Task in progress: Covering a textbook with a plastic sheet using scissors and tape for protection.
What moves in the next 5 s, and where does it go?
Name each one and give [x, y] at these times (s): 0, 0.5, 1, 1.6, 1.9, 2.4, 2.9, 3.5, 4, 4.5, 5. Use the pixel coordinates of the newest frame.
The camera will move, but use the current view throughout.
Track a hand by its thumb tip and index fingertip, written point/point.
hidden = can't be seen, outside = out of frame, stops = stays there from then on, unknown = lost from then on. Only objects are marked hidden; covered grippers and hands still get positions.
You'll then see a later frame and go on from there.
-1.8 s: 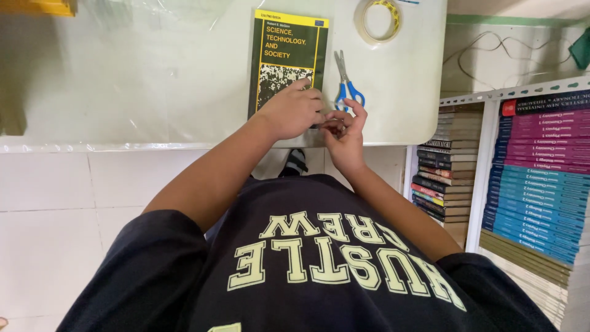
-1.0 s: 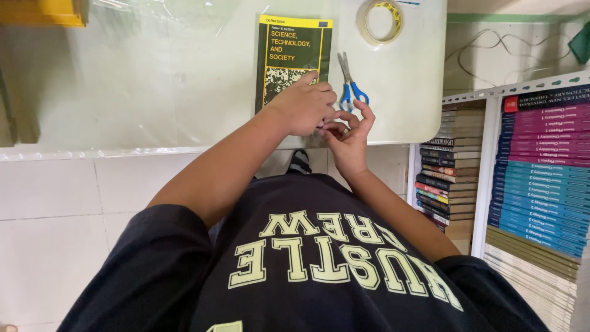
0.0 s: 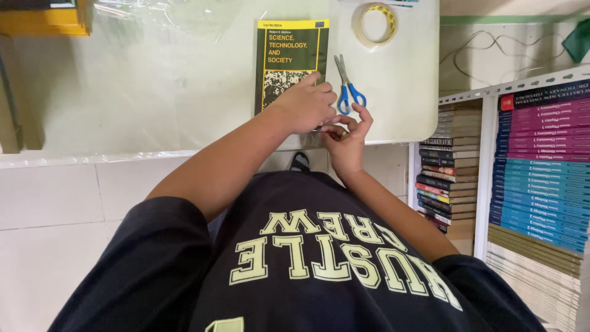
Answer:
green and yellow paperback textbook in clear plastic cover: [291, 76] [293, 77] [289, 74] [293, 72] [306, 68] [328, 70] [330, 69] [327, 66] [313, 76] [314, 78] [318, 77]
left hand: [323, 119]/[318, 121] [311, 140]/[313, 126] [313, 127]/[323, 122] [314, 122]/[315, 121] [327, 123]/[328, 121] [348, 123]/[347, 123] [346, 120]/[345, 120] [317, 113]/[319, 111] [264, 117]/[268, 102] [248, 117]/[249, 124] [248, 121]/[250, 123]
right hand: [322, 135]/[353, 106] [322, 131]/[351, 106] [323, 131]/[351, 105] [326, 131]/[353, 116] [331, 132]/[356, 124] [349, 133]/[377, 129] [348, 127]/[378, 123] [321, 122]/[350, 105] [272, 119]/[290, 100] [251, 127]/[260, 112] [256, 127]/[264, 109]

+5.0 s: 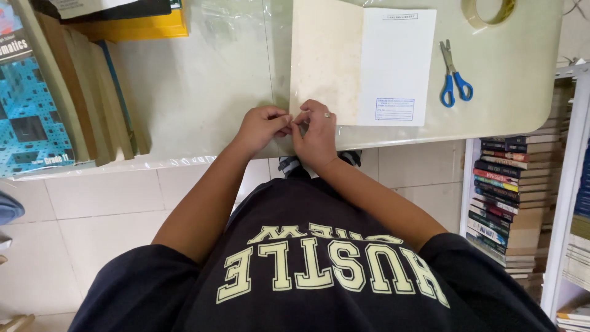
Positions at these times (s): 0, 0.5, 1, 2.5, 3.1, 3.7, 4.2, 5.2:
green and yellow paperback textbook in clear plastic cover: [360, 66] [360, 64] [360, 60] [360, 60] [357, 59] [359, 58] [372, 60] [376, 65]
left hand: [288, 118]/[291, 119] [288, 118]/[291, 117] [292, 116]/[292, 114] [285, 121]/[285, 123] [292, 113]/[289, 115] [304, 115]/[306, 113] [325, 132]/[318, 100] [363, 133]/[378, 116]
right hand: [295, 124]/[304, 106] [302, 125]/[314, 103] [314, 115]/[323, 77] [332, 101]/[344, 60] [331, 100]/[347, 57] [329, 97]/[351, 58] [331, 95]/[392, 43] [403, 118]/[437, 89]

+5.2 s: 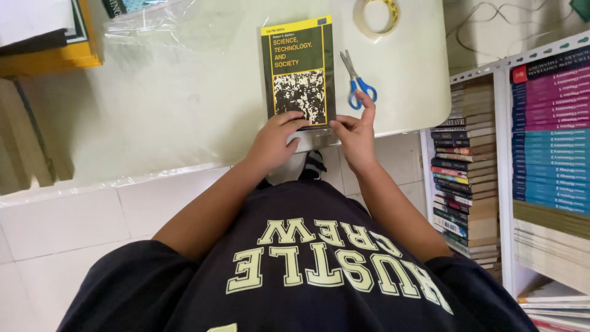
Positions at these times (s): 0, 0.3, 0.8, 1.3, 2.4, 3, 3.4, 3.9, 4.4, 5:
green and yellow paperback textbook in clear plastic cover: [300, 76] [295, 77] [292, 80] [299, 78] [300, 75] [305, 74] [302, 75] [288, 81] [292, 88] [292, 89]
small strip of clear tape: hidden [332, 119] [334, 116] hidden hidden hidden hidden hidden hidden [297, 123]
left hand: [297, 141]/[308, 123] [275, 135]/[280, 127] [286, 140]/[288, 118] [289, 131]/[289, 108] [284, 136]/[276, 120] [274, 131]/[271, 119] [278, 118]/[278, 116] [264, 128]/[274, 134] [267, 147]/[273, 154] [233, 147]/[224, 144]
right hand: [333, 123]/[359, 94] [330, 126]/[357, 93] [334, 124]/[358, 89] [335, 119]/[360, 80] [306, 128]/[292, 123] [299, 130]/[277, 125] [277, 131]/[257, 140] [281, 137]/[287, 100] [279, 140]/[292, 89] [281, 140]/[296, 88]

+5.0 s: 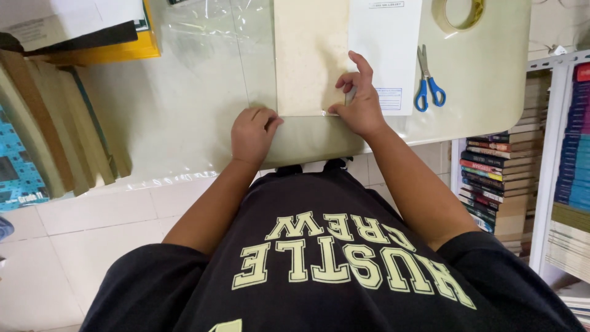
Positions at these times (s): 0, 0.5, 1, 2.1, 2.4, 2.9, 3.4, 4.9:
left hand: [280, 120]/[273, 116] [281, 119]/[274, 118] [280, 120]/[278, 117] [280, 117]/[284, 116] [280, 112]/[283, 116] [281, 119]/[286, 111] [277, 122]/[280, 119] [273, 120]/[270, 111]

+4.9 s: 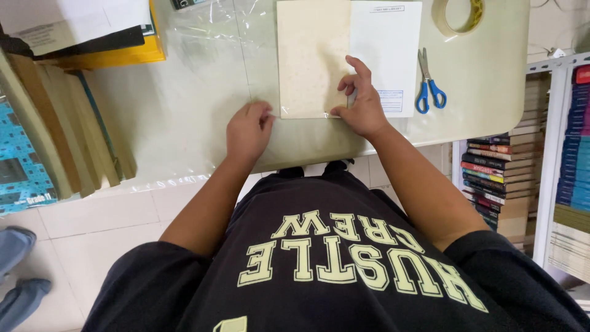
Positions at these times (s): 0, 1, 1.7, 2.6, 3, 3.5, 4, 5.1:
green and yellow paperback textbook in clear plastic cover: [348, 60] [359, 55] [356, 59] [341, 60] [342, 61] [346, 59] stops
small strip of clear tape: [351, 98] hidden hidden hidden hidden hidden hidden [321, 105]
left hand: [276, 120]/[273, 110] [290, 120]/[287, 113] [282, 126]/[287, 116] [279, 119]/[274, 119] [275, 116]/[266, 108] [292, 132]/[295, 117] [294, 132]/[307, 108] [295, 132]/[305, 115]
right hand: [332, 116]/[349, 59] [341, 110]/[353, 57] [338, 115]/[349, 62] [325, 115]/[340, 61] [327, 116]/[344, 61] [332, 113]/[350, 56] [337, 105]/[357, 49] [325, 102]/[327, 94]

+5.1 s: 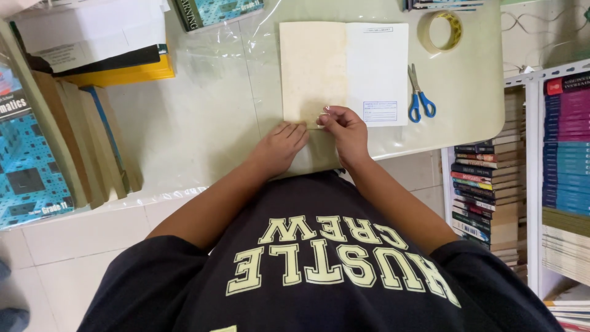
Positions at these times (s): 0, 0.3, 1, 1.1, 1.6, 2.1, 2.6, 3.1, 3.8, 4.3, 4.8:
left hand: [295, 146]/[304, 131] [307, 136]/[301, 115] [302, 129]/[301, 128] [302, 129]/[301, 130] [296, 126]/[297, 132] [301, 131]/[298, 131] [296, 121]/[296, 125] [295, 117]/[293, 116] [297, 124]/[289, 112] [306, 127]/[301, 128] [304, 139]/[302, 134]
right hand: [324, 118]/[325, 110] [325, 119]/[327, 110] [325, 122]/[325, 116] [325, 122]/[324, 118] [329, 124]/[330, 122] [327, 126]/[328, 123] [322, 123]/[327, 122] [324, 119]/[327, 119] [324, 122]/[344, 108] [315, 123]/[341, 103] [337, 110]/[339, 102]

